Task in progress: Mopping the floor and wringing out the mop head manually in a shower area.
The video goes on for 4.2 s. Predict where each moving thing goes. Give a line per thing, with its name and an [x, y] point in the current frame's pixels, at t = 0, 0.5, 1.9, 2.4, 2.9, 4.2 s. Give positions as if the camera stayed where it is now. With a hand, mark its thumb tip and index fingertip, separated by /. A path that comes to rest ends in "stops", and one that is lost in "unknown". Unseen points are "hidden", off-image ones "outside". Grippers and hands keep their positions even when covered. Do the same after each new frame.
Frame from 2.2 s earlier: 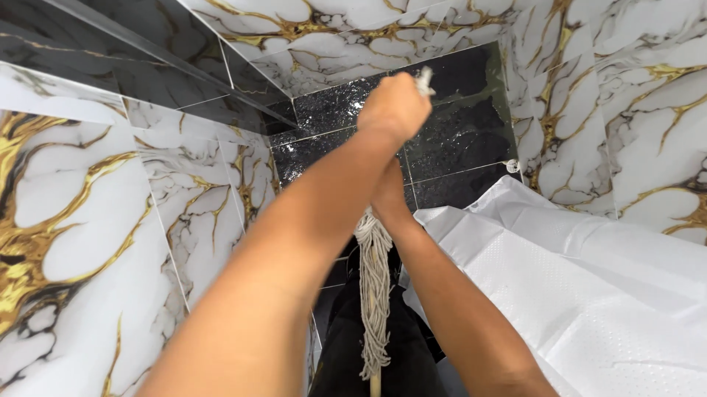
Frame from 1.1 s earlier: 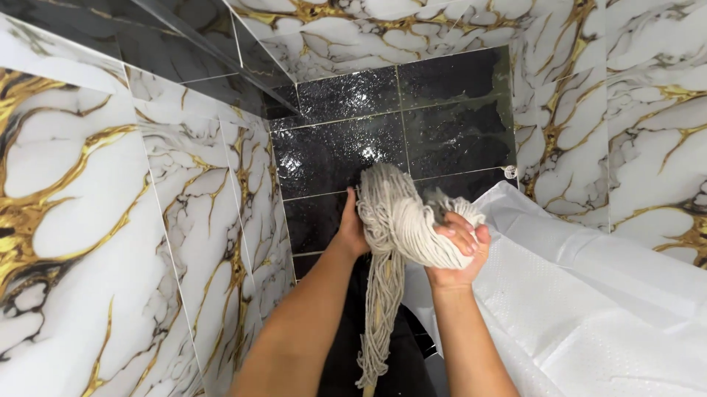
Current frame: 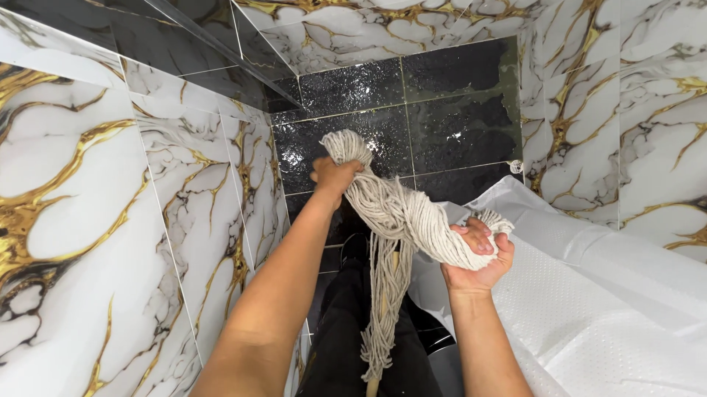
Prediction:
white string mop with wooden handle: [392, 218] [392, 216] [389, 208] [385, 215] [386, 210] [377, 209]
left hand: [359, 164]/[352, 160] [337, 163]/[351, 146] [370, 175]/[372, 153] [369, 156]/[357, 123] [423, 133]/[401, 111] [394, 113]/[389, 111]
right hand: [505, 236]/[490, 236] [507, 230]/[492, 229] [440, 206]/[453, 154] [345, 204]/[365, 161] [376, 196]/[371, 183] [360, 170]/[357, 175]

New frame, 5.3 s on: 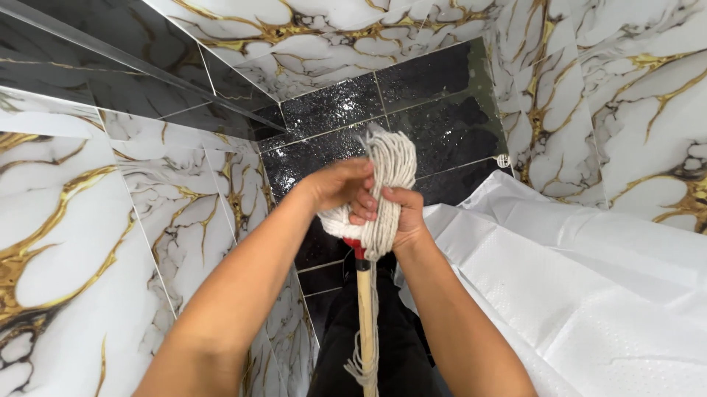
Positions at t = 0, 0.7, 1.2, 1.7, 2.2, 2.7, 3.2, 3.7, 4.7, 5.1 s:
white string mop with wooden handle: [370, 228] [357, 211] [357, 220] [372, 227] [359, 217] [341, 224] [333, 224] [356, 217] [388, 210] [372, 218]
left hand: [370, 162]/[365, 177] [344, 146]/[342, 151] [337, 147]/[354, 160] [354, 189]/[372, 181] [301, 135]/[277, 97] [341, 120]/[339, 71] [366, 117]/[342, 75] [354, 200]/[341, 184] [363, 184]/[401, 161] [355, 146]/[383, 115]
right hand: [388, 188]/[370, 187] [361, 240]/[343, 208] [370, 193]/[360, 176] [395, 212]/[371, 164] [380, 215]/[385, 144] [333, 195]/[333, 165] [321, 188]/[330, 161] [358, 172]/[344, 156] [411, 149]/[399, 150] [375, 204]/[349, 183]

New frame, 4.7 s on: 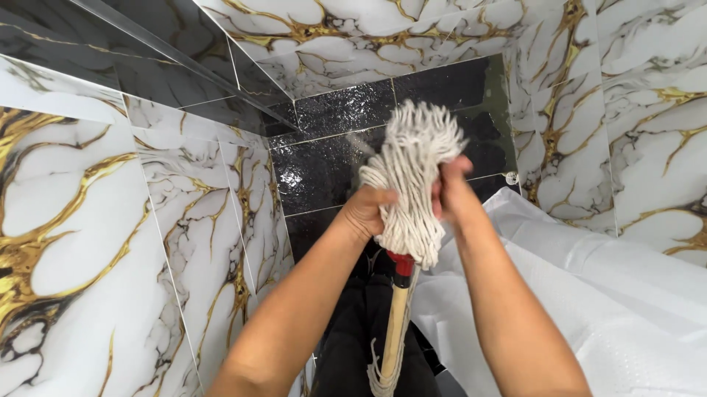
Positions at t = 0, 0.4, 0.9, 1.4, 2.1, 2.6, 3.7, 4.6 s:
white string mop with wooden handle: [410, 226] [397, 234] [375, 239] [371, 255] [360, 240] [378, 238] [367, 263] [383, 225]
left hand: [395, 201]/[432, 179] [390, 162]/[415, 132] [394, 165]/[395, 137] [381, 180]/[370, 170] [398, 178]/[393, 154] [355, 140]/[403, 157] [401, 146]/[397, 140] [419, 120]/[408, 95]
right hand: [435, 166]/[422, 165] [401, 220]/[373, 196] [351, 212]/[348, 200] [345, 207]/[364, 202] [366, 192]/[358, 174] [389, 189]/[363, 173] [357, 184]/[354, 185] [391, 144]/[379, 140]

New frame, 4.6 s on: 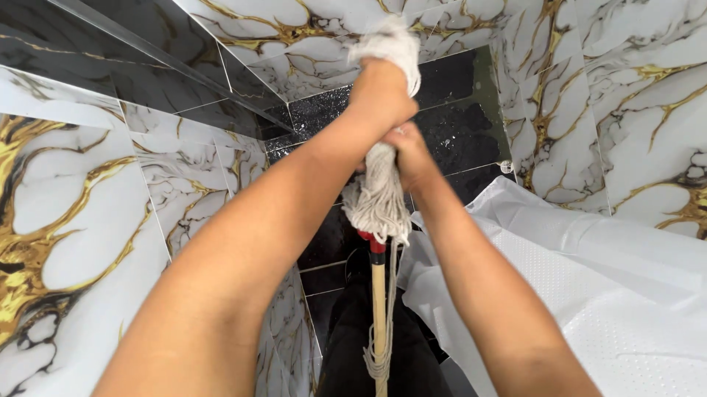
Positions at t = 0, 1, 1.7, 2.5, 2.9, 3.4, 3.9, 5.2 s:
white string mop with wooden handle: [378, 210] [386, 218] [379, 238] [377, 238] [388, 209] [390, 208] [373, 220] [365, 231]
left hand: [406, 107]/[395, 84] [417, 91]/[419, 96] [413, 112]/[410, 112] [414, 110]/[403, 92] [429, 48]/[423, 44] outside/[428, 39] [417, 84]/[427, 75] [374, 115]/[373, 118]
right hand: [380, 130]/[368, 127] [418, 144]/[401, 146] [372, 161]/[364, 163] [362, 169]/[364, 169] [397, 121]/[379, 113] [429, 104]/[397, 110] [432, 145]/[397, 153] [351, 156]/[354, 159]

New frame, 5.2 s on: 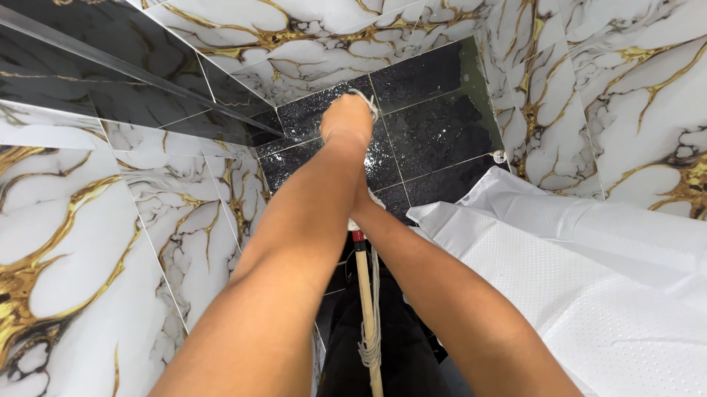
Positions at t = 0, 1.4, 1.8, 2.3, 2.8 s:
white string mop with wooden handle: [358, 229] [348, 220] [366, 230] [364, 218] [370, 212]
left hand: [358, 111]/[358, 115] [370, 94]/[366, 101] [370, 104]/[366, 97] [379, 107]/[373, 97] [401, 45]/[400, 21]
right hand: [337, 155]/[341, 158] [349, 185]/[350, 186] [337, 161]/[335, 163] [350, 170]/[347, 163] [351, 110]/[346, 95]

